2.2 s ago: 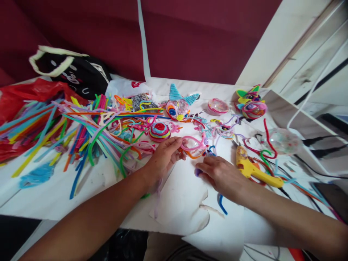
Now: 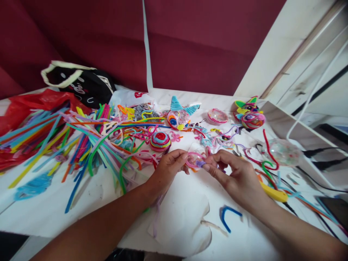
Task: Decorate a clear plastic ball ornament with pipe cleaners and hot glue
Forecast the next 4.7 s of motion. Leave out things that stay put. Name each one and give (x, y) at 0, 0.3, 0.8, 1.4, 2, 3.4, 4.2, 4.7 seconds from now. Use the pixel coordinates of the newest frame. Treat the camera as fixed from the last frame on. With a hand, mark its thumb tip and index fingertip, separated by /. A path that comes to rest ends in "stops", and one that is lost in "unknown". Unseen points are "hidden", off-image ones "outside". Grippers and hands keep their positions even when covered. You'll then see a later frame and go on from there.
purple pipe cleaner spiral: (200, 164) (199, 162) (197, 162) (197, 162) (196, 160) (185, 154) stops
left hand: (191, 156)/(193, 162) (191, 156)/(193, 161) (191, 156)/(193, 161) (191, 156)/(192, 160) (194, 160)/(185, 159) (186, 153)/(180, 151) (185, 153)/(178, 151) (187, 153)/(181, 151)
right hand: (205, 165)/(207, 168) (205, 164)/(207, 166) (205, 163)/(204, 163) (204, 160)/(205, 152) (203, 158)/(205, 145) (240, 195)/(237, 189) (235, 188)/(232, 184) (234, 190)/(229, 185)

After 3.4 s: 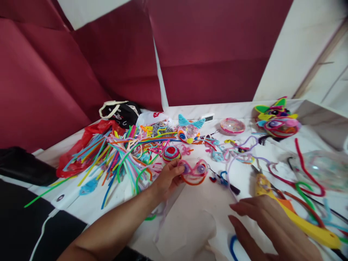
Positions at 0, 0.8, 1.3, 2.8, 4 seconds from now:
left hand: (187, 168)/(184, 165) (187, 167)/(184, 165) (188, 168)/(186, 165) (188, 168)/(186, 167) (183, 162)/(185, 164)
right hand: (237, 219)/(234, 212) (236, 210)/(231, 206) (235, 212)/(229, 206) (232, 215)/(226, 209) (231, 216)/(225, 208)

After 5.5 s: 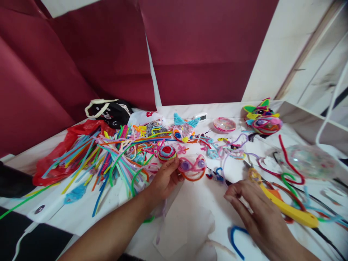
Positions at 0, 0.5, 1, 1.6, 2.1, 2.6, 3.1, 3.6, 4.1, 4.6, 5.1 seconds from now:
clear ornament half with pink and orange pipe cleaners: (192, 168) (192, 171) (190, 165) (190, 164) (190, 164) (190, 166) (193, 169) (194, 170) (195, 173) stops
purple pipe cleaner spiral: (185, 165) (181, 167) (180, 162) (181, 161) (181, 161) (181, 163) (184, 165) (186, 166) (187, 168) stops
small red and blue pipe cleaner heart: (209, 176) (209, 176) (209, 176) hidden hidden (225, 180) (223, 199) (216, 202) stops
left hand: (180, 161)/(181, 162) (178, 161)/(180, 161) (178, 157)/(179, 158) (179, 157)/(178, 160) (179, 157)/(179, 160) (179, 158)/(179, 161) (182, 161)/(180, 163) (183, 162)/(183, 163) (185, 163)/(184, 166) (188, 166)/(186, 170) (186, 164)/(185, 169)
right hand: (230, 198)/(229, 200) (236, 189)/(237, 190) (239, 179)/(243, 187) (208, 174)/(210, 177) (208, 172)/(210, 174) (224, 180)/(228, 183) (229, 205)/(224, 207) (220, 199)/(213, 205) (232, 198)/(224, 204) (245, 204)/(237, 207) (220, 187)/(219, 179)

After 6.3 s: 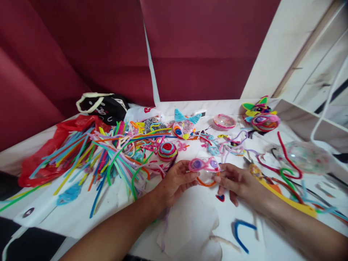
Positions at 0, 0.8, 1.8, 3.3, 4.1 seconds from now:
left hand: (200, 175)/(194, 166) (200, 174)/(195, 165) (201, 182)/(191, 161) (196, 174)/(184, 157) (191, 168)/(185, 158)

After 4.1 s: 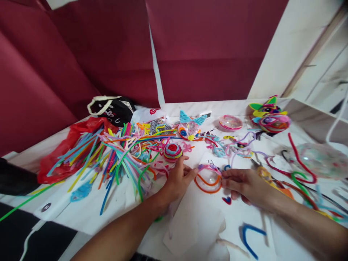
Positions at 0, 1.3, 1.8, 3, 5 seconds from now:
pale lilac pipe cleaner: hidden (177, 207) (173, 210) (205, 188) (194, 186)
left hand: (197, 169)/(190, 159) (161, 170)/(165, 169) (166, 173)/(171, 170) (184, 165)/(181, 164) (187, 150)/(187, 151)

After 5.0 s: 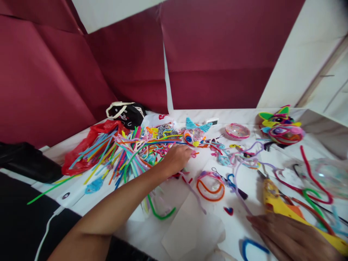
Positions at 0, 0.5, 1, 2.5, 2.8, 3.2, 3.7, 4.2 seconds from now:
small yellow pipe cleaner spiral: (234, 146) (234, 146) (234, 146) hidden hidden (233, 136) (245, 125) (236, 130)
left hand: (191, 155)/(191, 156) (195, 156)/(196, 159) (196, 152)/(198, 152) (192, 164)/(195, 164) (193, 163)/(195, 166) (192, 163)/(195, 166) (195, 154)/(200, 152) (235, 140)/(234, 142)

